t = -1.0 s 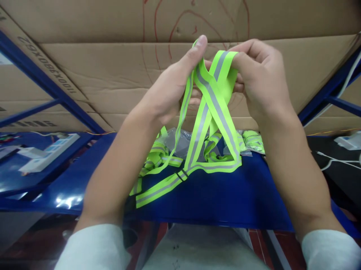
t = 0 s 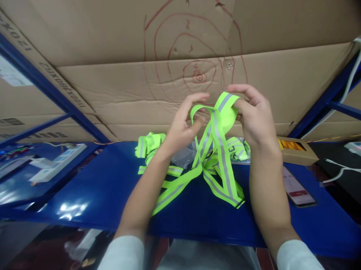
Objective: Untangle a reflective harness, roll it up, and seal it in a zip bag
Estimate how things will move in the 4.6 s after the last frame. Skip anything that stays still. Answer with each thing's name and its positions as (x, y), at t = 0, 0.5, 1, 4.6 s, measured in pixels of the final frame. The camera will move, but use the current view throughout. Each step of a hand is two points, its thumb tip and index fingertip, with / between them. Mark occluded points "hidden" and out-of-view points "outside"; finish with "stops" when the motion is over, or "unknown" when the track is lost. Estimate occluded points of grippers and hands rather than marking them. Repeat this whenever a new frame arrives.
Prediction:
neon green reflective harness: (212, 148) (204, 155) (199, 149) (184, 119)
left hand: (213, 115)/(210, 100) (193, 125)/(195, 129) (182, 107)/(185, 109) unknown
right hand: (227, 97)/(227, 90) (216, 103)/(214, 98) (210, 107)/(207, 101) (212, 167)/(207, 156)

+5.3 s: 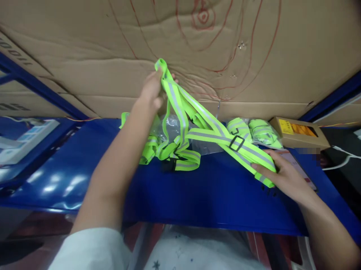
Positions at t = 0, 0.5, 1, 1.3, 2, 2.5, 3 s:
neon green reflective harness: (203, 131) (214, 143) (219, 135) (220, 137) (216, 142) (224, 140) (219, 153)
left hand: (162, 61)/(169, 74) (188, 82)/(188, 89) (196, 64)/(187, 82) (190, 89)/(184, 99) (169, 112)/(166, 85) (211, 135)/(215, 111) (191, 149)/(193, 149)
right hand: (252, 166)/(253, 157) (274, 206)/(270, 178) (221, 121)/(214, 92) (223, 111)/(228, 112) (242, 114)/(243, 98) (238, 96)/(235, 78) (217, 144)/(208, 117)

